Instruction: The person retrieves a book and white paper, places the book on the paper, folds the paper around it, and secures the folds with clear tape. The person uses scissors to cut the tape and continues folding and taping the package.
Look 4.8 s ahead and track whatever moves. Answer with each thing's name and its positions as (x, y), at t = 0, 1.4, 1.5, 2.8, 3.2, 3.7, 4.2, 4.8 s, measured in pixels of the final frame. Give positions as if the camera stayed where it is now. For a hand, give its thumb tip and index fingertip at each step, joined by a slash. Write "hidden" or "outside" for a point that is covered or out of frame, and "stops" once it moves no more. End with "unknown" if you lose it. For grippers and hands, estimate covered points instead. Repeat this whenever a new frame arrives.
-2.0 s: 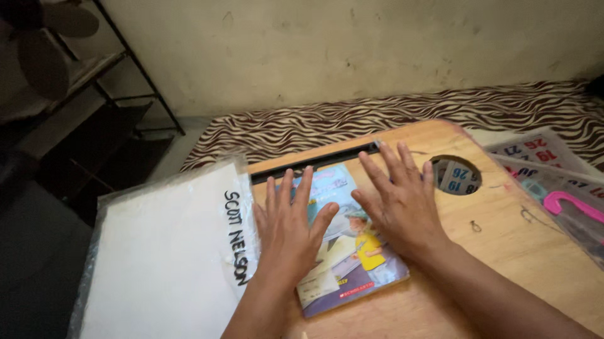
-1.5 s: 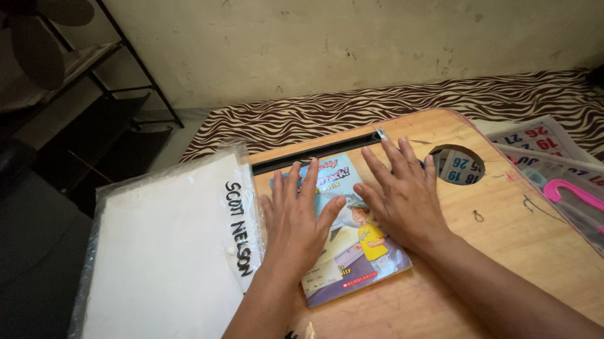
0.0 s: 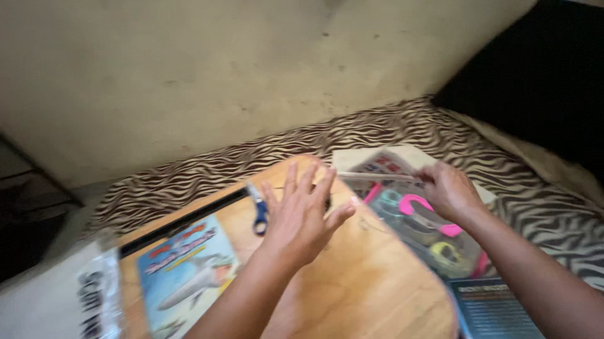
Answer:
large teal scissors: (391, 200) (391, 200) (391, 200) (305, 212) (297, 247) stops
roll of clear tape: hidden hidden hidden (413, 235) (413, 235) (426, 239) (401, 233) (360, 245)
clear plastic box with pink handle: (429, 226) (452, 246) (454, 248) (446, 243) (445, 240) (460, 246) (456, 246) (438, 239)
left hand: (353, 210)/(330, 170) (495, 212)/(471, 183) (521, 213)/(495, 187) (274, 198)/(281, 204) (255, 236)/(264, 237) (424, 229)/(417, 221) (431, 235)/(425, 225) (355, 260)/(369, 257)
right hand: (424, 184)/(414, 178) (492, 234)/(500, 202) (500, 218)/(499, 198) (520, 206)/(511, 201) (525, 203)/(515, 196) (528, 207)/(516, 199) (527, 205)/(516, 200) (444, 209)/(445, 193)

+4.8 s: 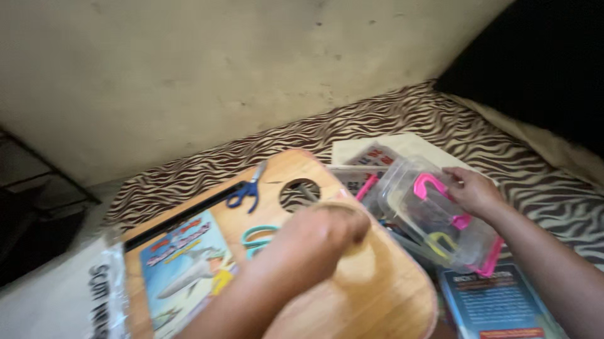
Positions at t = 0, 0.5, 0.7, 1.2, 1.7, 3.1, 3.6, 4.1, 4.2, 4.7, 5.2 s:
small blue scissors: (249, 188) (249, 188) (253, 174) (251, 187) (88, 206) outside stops
large teal scissors: (264, 240) (264, 240) (264, 240) (264, 240) (264, 240) (264, 240) (278, 229) (227, 223) (203, 197) (240, 185) (222, 186)
roll of clear tape: (342, 226) (319, 245) (309, 261) stops
clear plastic box with pink handle: (436, 218) (413, 213) (370, 221) stops
left hand: (342, 241)/(355, 238) (314, 253)/(312, 242) (281, 195)/(268, 170) (272, 205)/(247, 172) (108, 218)/(76, 195) (112, 320)/(107, 293) (112, 283)/(108, 259) (235, 320)/(211, 261) (234, 320)/(210, 260) (244, 313)/(220, 255) (135, 259)/(140, 233)
right hand: (445, 187)/(446, 172) (398, 174)/(399, 155) (350, 161)/(350, 143) (280, 179)/(281, 156) (175, 212)/(173, 186) (205, 277)/(198, 251) (264, 242)/(258, 216) (231, 237)/(218, 195) (212, 212)/(202, 162) (245, 208)/(216, 184) (220, 203)/(199, 179)

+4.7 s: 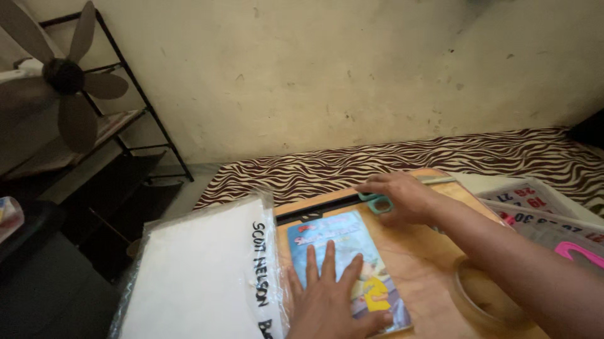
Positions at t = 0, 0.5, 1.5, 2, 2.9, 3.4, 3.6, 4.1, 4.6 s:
clear plastic envelope with name in marker: (203, 278) (203, 278) (210, 336) (192, 330) (193, 334) outside outside outside outside
pack of white paper in clear wrap: (198, 281) (198, 281) (198, 281) (189, 322) (208, 321) (258, 312) (305, 307) (427, 241) (431, 206)
left hand: (390, 324)/(356, 257) (297, 236)/(304, 214) (254, 270)/(234, 230) (252, 278)/(239, 240) (243, 271)/(238, 242) (252, 267)/(240, 245) (257, 270)/(238, 250) (223, 269)/(206, 262) (267, 285)/(251, 236)
right hand: (383, 218)/(357, 186) (370, 206)/(355, 177) (293, 262)/(300, 261) (308, 284)/(296, 274) (247, 269)/(258, 285) (293, 246)/(292, 246) (329, 235)/(328, 234) (479, 212)/(466, 200) (524, 200)/(510, 184)

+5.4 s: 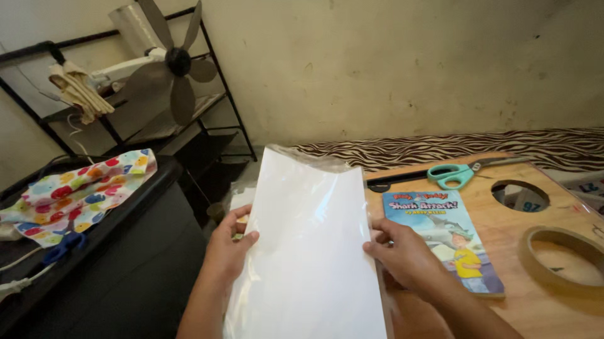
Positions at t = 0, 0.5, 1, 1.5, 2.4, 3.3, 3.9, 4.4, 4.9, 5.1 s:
pack of white paper in clear wrap: (307, 254) (307, 240) (300, 245) (301, 255) (290, 253) (291, 252) (294, 253) (290, 260) (276, 265) (277, 263)
left hand: (258, 234)/(253, 208) (250, 234)/(256, 208) (250, 217)/(259, 198) (384, 245)/(356, 239) (352, 223)/(349, 229) (356, 228)/(353, 237) (357, 226)/(354, 231) (349, 229)/(344, 226) (356, 240)/(343, 234) (342, 229)/(343, 220)
right hand: (366, 247)/(364, 236) (357, 162)/(349, 156) (366, 183)/(375, 164) (382, 207)/(391, 212) (362, 209)/(372, 218) (374, 230)/(375, 232) (363, 230)/(373, 184) (374, 227)/(374, 221) (365, 225)/(357, 211) (363, 222)/(363, 204)

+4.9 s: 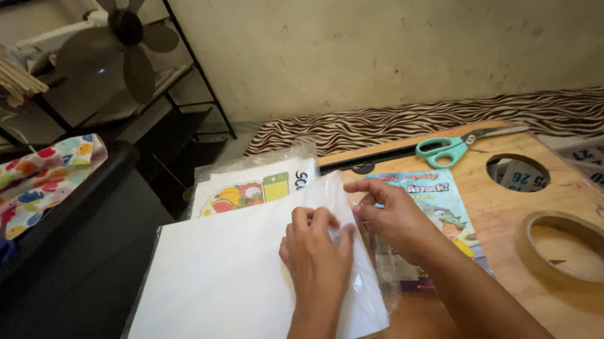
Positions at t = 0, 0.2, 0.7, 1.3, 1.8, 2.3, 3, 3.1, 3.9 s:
pack of white paper in clear wrap: (255, 268) (255, 269) (255, 268) (263, 255) (258, 256) (275, 263) (253, 250) (257, 247) (199, 272)
single white paper sheet: hidden hidden hidden hidden (334, 237) (357, 229) (523, 18) (538, 24) (366, 193)
left hand: (348, 231)/(333, 224) (331, 219)/(333, 208) (341, 216)/(327, 220) (343, 219)/(337, 220) (325, 203)/(286, 182) (290, 179)/(276, 166) (209, 194)/(188, 199) (210, 200)/(191, 209) (271, 202)/(273, 203)
right hand: (358, 210)/(348, 194) (356, 209)/(355, 187) (358, 207)/(354, 194) (345, 210)/(345, 222) (352, 211)/(356, 204) (387, 158)/(387, 157) outside outside outside/(598, 158)

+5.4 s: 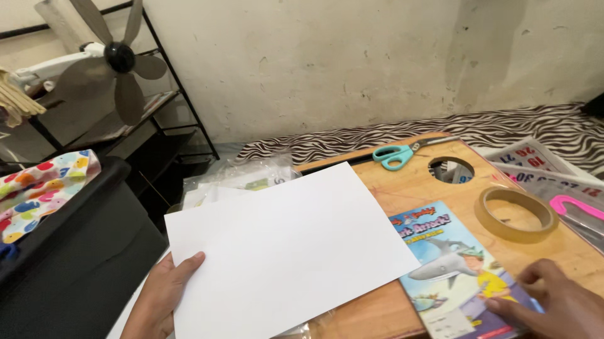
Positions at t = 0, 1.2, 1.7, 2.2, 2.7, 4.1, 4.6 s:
Shark Attack paperback book: (453, 273) (374, 211) (366, 206) (362, 210) (366, 214) (406, 202) (419, 194)
single white paper sheet: (283, 247) (320, 253) (324, 249) (329, 250) (329, 252) (376, 237) (378, 238)
left hand: (201, 253)/(199, 256) (266, 229)/(264, 226) (270, 224)/(264, 223) (274, 225)/(283, 215) (267, 206)/(284, 214) (365, 243)/(335, 212) (374, 238)/(343, 210)
right hand: (495, 303)/(531, 284) (442, 241)/(438, 227) (429, 238)/(426, 228) (421, 241)/(418, 231) (416, 241)/(415, 230) (413, 251)/(413, 239) (414, 255)/(411, 244)

